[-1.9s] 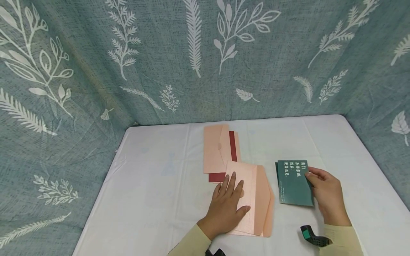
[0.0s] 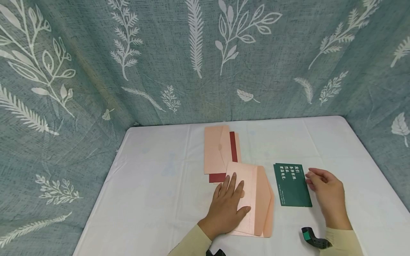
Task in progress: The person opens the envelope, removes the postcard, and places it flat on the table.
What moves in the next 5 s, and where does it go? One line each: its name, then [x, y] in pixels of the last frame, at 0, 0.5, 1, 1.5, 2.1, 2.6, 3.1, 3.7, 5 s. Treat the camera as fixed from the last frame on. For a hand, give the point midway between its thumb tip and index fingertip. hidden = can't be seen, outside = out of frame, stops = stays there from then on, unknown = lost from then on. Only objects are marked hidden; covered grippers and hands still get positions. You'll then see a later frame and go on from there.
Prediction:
right hand: [298, 169] [283, 170] [254, 182] [245, 190] [243, 193] [243, 194] unknown

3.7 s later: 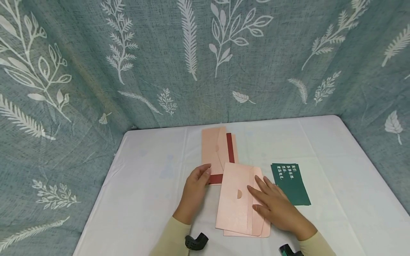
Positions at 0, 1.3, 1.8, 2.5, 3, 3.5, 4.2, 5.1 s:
pink envelope: [215, 151] [215, 151] [215, 151] [215, 149] [216, 149] [216, 149] [213, 150] [202, 147]
left hand: [202, 166] [186, 159] [187, 158] [194, 156] [198, 157] [198, 159] [195, 160] [184, 160]

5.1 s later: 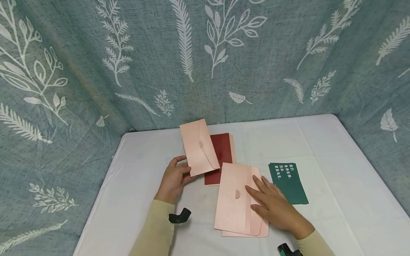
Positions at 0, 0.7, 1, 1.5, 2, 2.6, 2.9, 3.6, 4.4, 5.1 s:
pink envelope: [199, 147] [207, 153] [212, 156] [222, 166] [227, 175] [229, 184] [231, 188] [235, 195] [237, 196] [238, 197]
left hand: [182, 161] [188, 165] [193, 169] [201, 176] [204, 184] [206, 192] [207, 195] [212, 202] [212, 197] [224, 196]

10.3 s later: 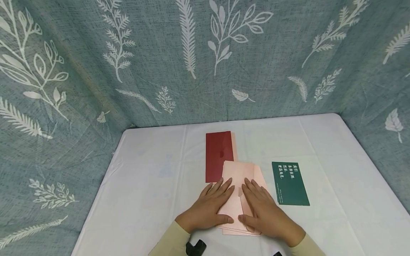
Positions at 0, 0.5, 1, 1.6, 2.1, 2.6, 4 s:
right hand: [231, 197] [232, 197] [231, 197] [233, 195] [236, 190] [240, 187] [247, 183]

